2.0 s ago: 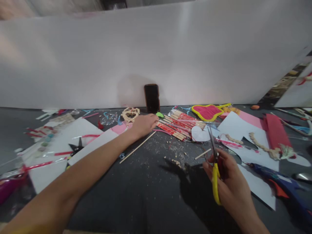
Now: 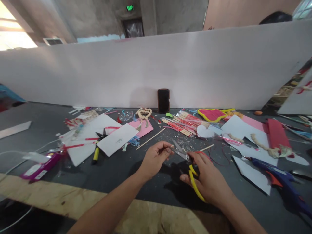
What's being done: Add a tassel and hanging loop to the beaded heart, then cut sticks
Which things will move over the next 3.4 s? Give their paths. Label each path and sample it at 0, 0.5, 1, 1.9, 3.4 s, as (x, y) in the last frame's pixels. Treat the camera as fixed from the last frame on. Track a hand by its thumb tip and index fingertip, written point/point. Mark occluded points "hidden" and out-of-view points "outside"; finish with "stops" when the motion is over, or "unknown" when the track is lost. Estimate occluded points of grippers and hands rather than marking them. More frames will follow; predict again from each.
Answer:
scissors with yellow and red handles: (190, 164) (186, 165) (185, 168) stops
short wooden stick piece: (170, 147) (169, 151) (168, 154) (167, 156) (167, 157)
left hand: (172, 148)/(173, 149) (173, 152)/(175, 156) (171, 154)/(174, 161) (172, 156)/(174, 163) (173, 156)/(172, 159)
right hand: (183, 173)/(186, 154) (179, 176)/(182, 155) (176, 177)/(180, 156) (180, 174)/(188, 164) (184, 174)/(188, 167)

